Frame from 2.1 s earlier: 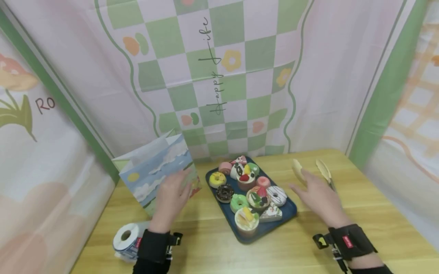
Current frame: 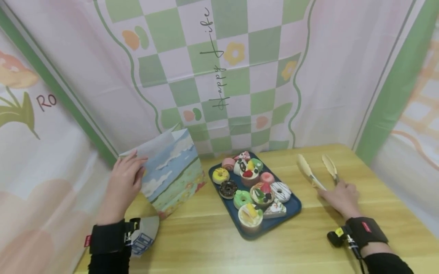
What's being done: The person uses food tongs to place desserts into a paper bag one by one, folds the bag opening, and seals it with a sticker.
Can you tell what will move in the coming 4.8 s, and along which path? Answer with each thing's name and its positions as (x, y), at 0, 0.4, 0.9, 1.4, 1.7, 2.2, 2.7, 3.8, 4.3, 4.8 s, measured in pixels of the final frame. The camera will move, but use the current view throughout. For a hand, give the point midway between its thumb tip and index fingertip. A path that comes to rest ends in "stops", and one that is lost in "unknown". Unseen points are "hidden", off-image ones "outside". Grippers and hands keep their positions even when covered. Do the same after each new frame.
illustrated paper bag: (167, 172) (170, 173) (172, 178) (172, 183) (170, 188) (171, 190) (166, 192) (172, 191) stops
cream-tipped food tongs: (323, 177) (323, 177) (324, 176) (324, 176) (322, 177) (321, 177) (325, 176) (310, 181) (306, 199) (307, 213)
left hand: (154, 166) (161, 168) (174, 172) (183, 177) (186, 188) (176, 196) (176, 201) (191, 203) (190, 200) (190, 206)
right hand: (337, 187) (337, 184) (337, 184) (336, 184) (335, 186) (335, 187) (338, 185) (323, 184) (319, 203) (324, 217)

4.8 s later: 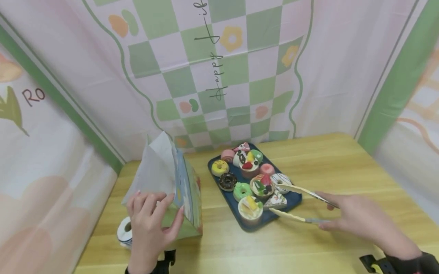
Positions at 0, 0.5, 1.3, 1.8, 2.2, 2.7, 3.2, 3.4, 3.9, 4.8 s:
cream-tipped food tongs: (309, 207) (308, 211) (309, 212) (317, 194) (297, 170) (263, 153) (225, 148) (210, 149) (194, 156) (203, 157)
white triangular cake slice: (276, 200) (276, 200) (277, 201) (280, 181) (260, 157) (224, 142) (184, 140) (170, 143) (160, 156) hidden
left hand: (187, 203) (196, 199) (196, 199) (195, 198) (194, 198) (186, 198) (188, 198) (189, 197) (189, 197) (176, 193)
right hand: (325, 209) (324, 215) (323, 215) (336, 198) (314, 174) (280, 156) (241, 149) (227, 149) (211, 157) (220, 155)

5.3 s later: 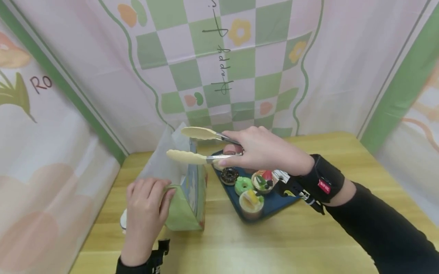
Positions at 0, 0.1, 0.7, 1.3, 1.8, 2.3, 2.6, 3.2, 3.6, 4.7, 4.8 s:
cream-tipped food tongs: (213, 148) (215, 148) (257, 147) (295, 170) (311, 182) (312, 188) (313, 189) (311, 188) (308, 188) (316, 180) (315, 178)
white donut with chocolate stripes: (282, 177) (282, 177) (282, 177) (282, 177) (282, 177) (282, 177) (282, 177) (282, 177) (282, 177) (286, 164) (284, 161)
right hand: (229, 148) (233, 147) (276, 153) (311, 172) (326, 185) (329, 191) (331, 192) (328, 191) (325, 192) (332, 182) (331, 180)

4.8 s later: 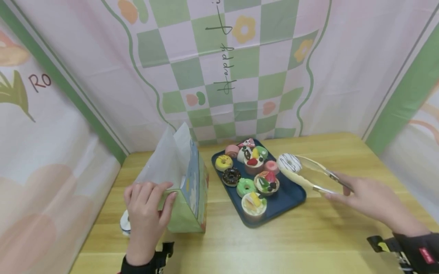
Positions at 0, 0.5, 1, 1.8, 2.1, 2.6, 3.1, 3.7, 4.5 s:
cream-tipped food tongs: (319, 180) (312, 174) (298, 165) (277, 149) (270, 146) (252, 141) (234, 143) (205, 153) (208, 156)
white donut with chocolate stripes: (289, 164) (278, 157) (264, 148) (238, 132) (229, 128) (210, 125) (191, 129) (165, 146) (170, 152)
right hand: (336, 183) (327, 176) (317, 170) (296, 158) (288, 150) (272, 144) (252, 146) (228, 158) (229, 160)

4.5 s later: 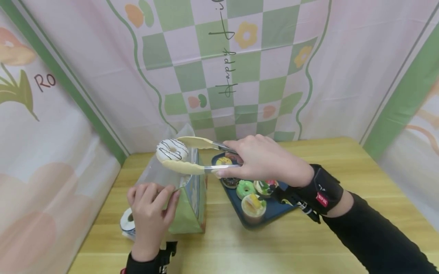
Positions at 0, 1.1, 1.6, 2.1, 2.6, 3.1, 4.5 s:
cream-tipped food tongs: (209, 157) (233, 155) (250, 158) (265, 166) (280, 177) (288, 184) (292, 192)
right hand: (230, 161) (251, 159) (267, 164) (282, 176) (295, 181) (304, 189) (307, 199)

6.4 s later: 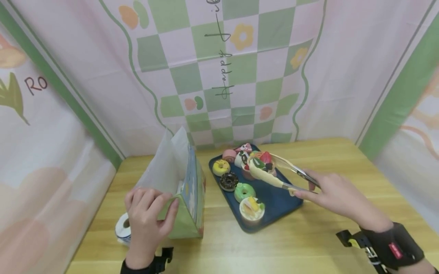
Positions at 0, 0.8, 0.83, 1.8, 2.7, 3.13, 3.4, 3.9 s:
cream-tipped food tongs: (289, 177) (269, 155) (268, 154) (229, 147) (200, 158) stops
strawberry fruit tart: (261, 164) (236, 141) (234, 140) (193, 137) (164, 153) (165, 154) (165, 157) (172, 164)
right hand: (306, 184) (287, 161) (286, 160) (251, 151) (223, 161) stops

